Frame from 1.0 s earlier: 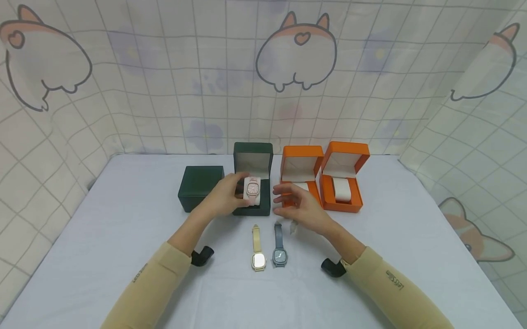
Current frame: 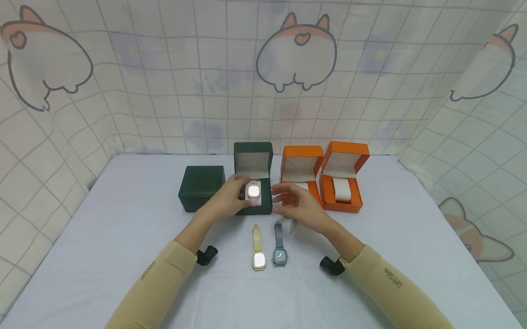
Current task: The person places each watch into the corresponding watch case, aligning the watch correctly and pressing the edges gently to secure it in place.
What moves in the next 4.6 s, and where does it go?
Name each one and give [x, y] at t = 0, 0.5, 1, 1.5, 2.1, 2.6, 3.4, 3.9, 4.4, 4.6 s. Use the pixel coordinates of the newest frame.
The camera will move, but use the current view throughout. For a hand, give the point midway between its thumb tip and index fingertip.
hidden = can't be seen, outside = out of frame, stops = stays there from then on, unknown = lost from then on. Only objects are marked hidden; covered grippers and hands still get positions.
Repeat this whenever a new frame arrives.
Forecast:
left hand: [252, 189] [253, 189] [251, 182] [242, 163] [240, 144] [243, 144] [246, 147] [246, 151] [246, 155] [246, 158]
right hand: [272, 198] [272, 194] [271, 183] [268, 168] [264, 148] [256, 143] [257, 148] [257, 152] [257, 157] [257, 158]

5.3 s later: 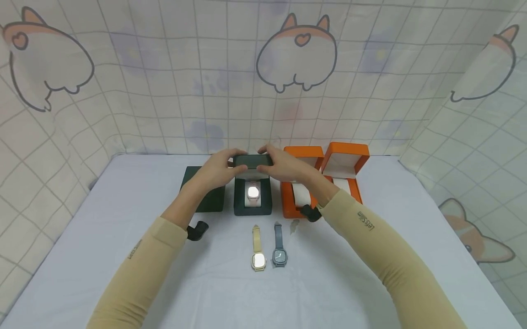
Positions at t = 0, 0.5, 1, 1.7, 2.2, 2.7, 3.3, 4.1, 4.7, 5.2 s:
left hand: [247, 160] [248, 165] [248, 170] [248, 171] [248, 173] [248, 175] [248, 178] [248, 182] [249, 187] [250, 189]
right hand: [258, 162] [256, 167] [255, 169] [256, 171] [256, 173] [256, 176] [256, 180] [256, 183] [257, 188] [259, 192]

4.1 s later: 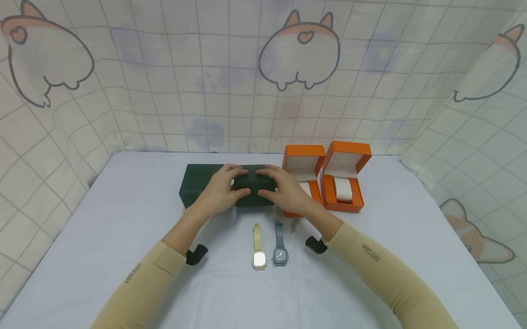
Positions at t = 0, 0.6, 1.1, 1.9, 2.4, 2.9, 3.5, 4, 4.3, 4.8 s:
left hand: [249, 180] [249, 185] [251, 188] [251, 192] [252, 204] [252, 211] [256, 222] [258, 226] [258, 231] [257, 233]
right hand: [257, 182] [258, 187] [260, 191] [277, 189] [291, 190] [295, 191] stops

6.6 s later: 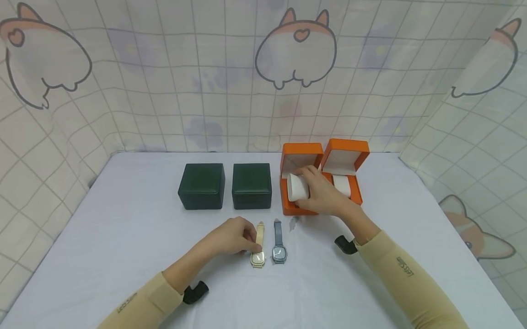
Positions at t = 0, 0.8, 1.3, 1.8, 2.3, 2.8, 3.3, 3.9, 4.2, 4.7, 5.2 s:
pale yellow watch: [258, 257] [257, 254] [258, 255] [259, 254] [259, 250] [259, 246] [260, 242] [263, 230] [264, 223] [266, 217] [266, 216]
white watch cushion: [297, 187] [296, 190] [296, 188] [297, 187] [296, 187] [298, 187] [298, 191] [292, 197] [288, 201] [285, 205] [282, 206]
left hand: [258, 244] [258, 240] [259, 245] [260, 245] [261, 241] [261, 237] [261, 232] [263, 221] [264, 216] [266, 209] [265, 206]
right hand: [293, 187] [292, 189] [293, 187] [294, 187] [293, 187] [295, 188] [295, 190] [291, 196] [287, 198] [284, 202] [280, 203]

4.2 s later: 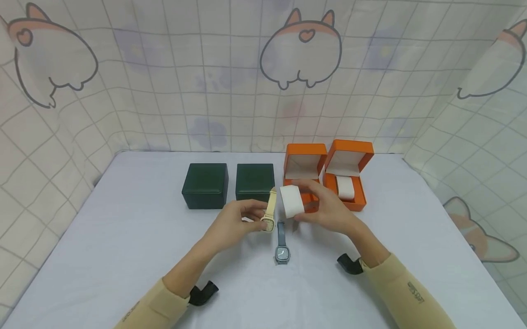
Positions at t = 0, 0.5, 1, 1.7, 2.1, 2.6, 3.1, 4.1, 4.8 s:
pale yellow watch: [268, 223] [270, 217] [270, 216] [272, 209] [275, 210] [277, 203] [274, 199] [270, 195] [268, 197]
white watch cushion: [291, 201] [289, 205] [286, 206] [288, 200] [289, 200] [289, 197] [286, 196] [282, 197] [280, 194]
left hand: [267, 216] [269, 210] [269, 206] [272, 201] [273, 201] [274, 202] [274, 202] [272, 197] [270, 199]
right hand: [290, 199] [287, 202] [284, 203] [285, 198] [286, 198] [286, 196] [285, 194] stops

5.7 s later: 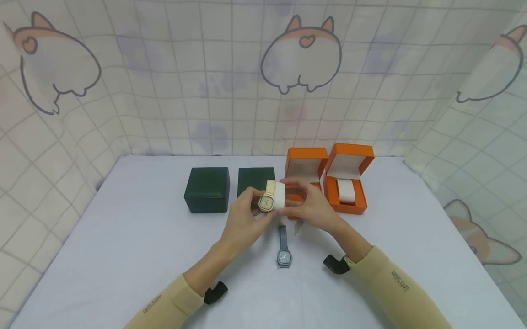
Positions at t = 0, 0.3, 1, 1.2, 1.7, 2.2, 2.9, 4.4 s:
pale yellow watch: [266, 203] [272, 200] [275, 210] [273, 210] [275, 209] [277, 210] [277, 207] [274, 203]

